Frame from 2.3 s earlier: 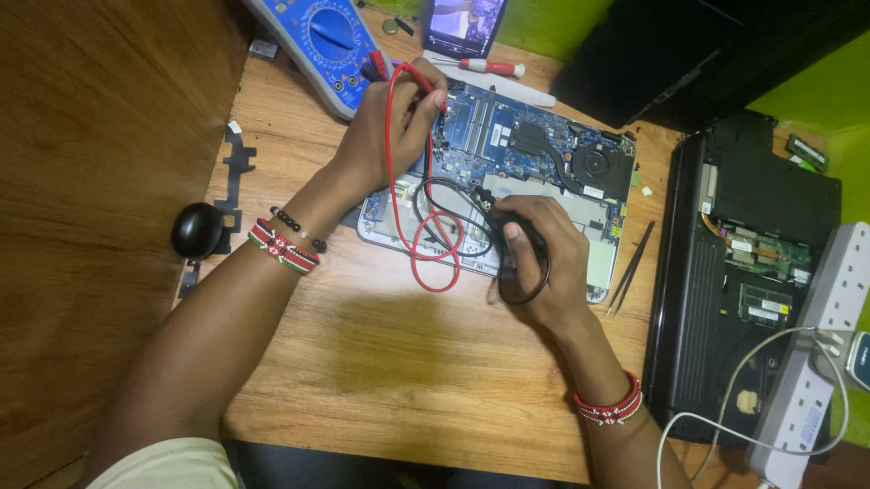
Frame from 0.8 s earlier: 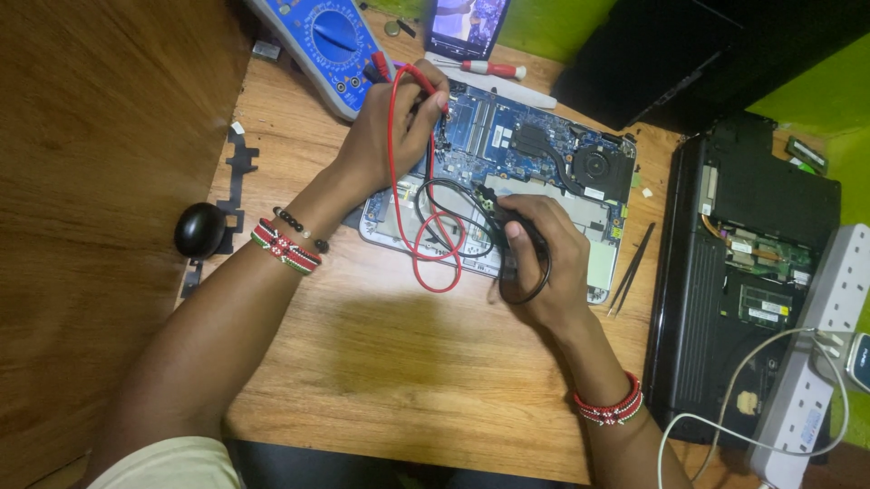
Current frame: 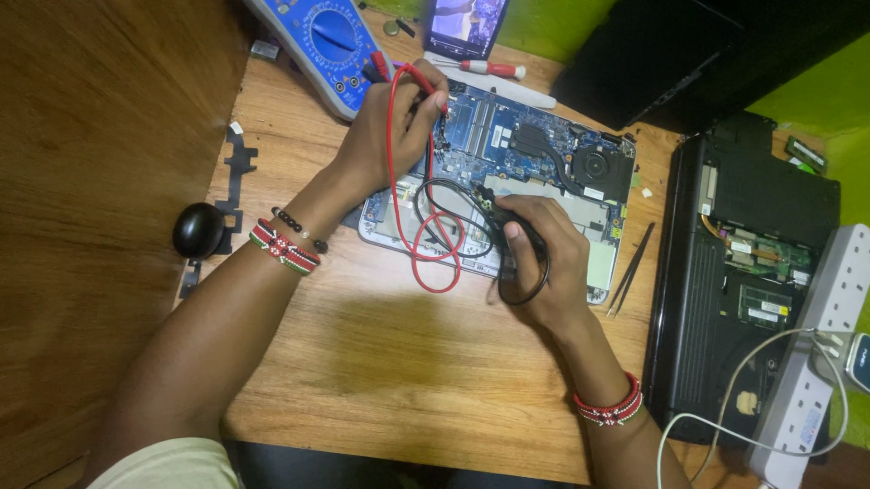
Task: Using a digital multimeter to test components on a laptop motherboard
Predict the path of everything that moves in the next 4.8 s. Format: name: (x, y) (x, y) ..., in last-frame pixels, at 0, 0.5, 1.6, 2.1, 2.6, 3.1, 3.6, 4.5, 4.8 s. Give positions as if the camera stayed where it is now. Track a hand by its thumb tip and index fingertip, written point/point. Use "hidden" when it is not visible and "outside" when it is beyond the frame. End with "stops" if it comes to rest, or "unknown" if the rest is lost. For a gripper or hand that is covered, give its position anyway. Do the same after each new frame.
black multimeter probe with lead: (510, 217) (509, 217) (528, 205) (534, 177) (538, 175) (539, 173) (536, 174) (534, 179) (529, 180)
left hand: (442, 91)/(437, 108) (442, 94)/(435, 111) (446, 95)/(449, 95) (441, 104)/(442, 103) stops
right hand: (514, 223)/(497, 205) (512, 222)/(497, 205) (515, 206)/(512, 190) (526, 180)/(530, 176) (527, 175)/(532, 169) (529, 173)/(533, 169) (526, 174)/(530, 168) (522, 175)/(526, 172) (515, 179)/(519, 174)

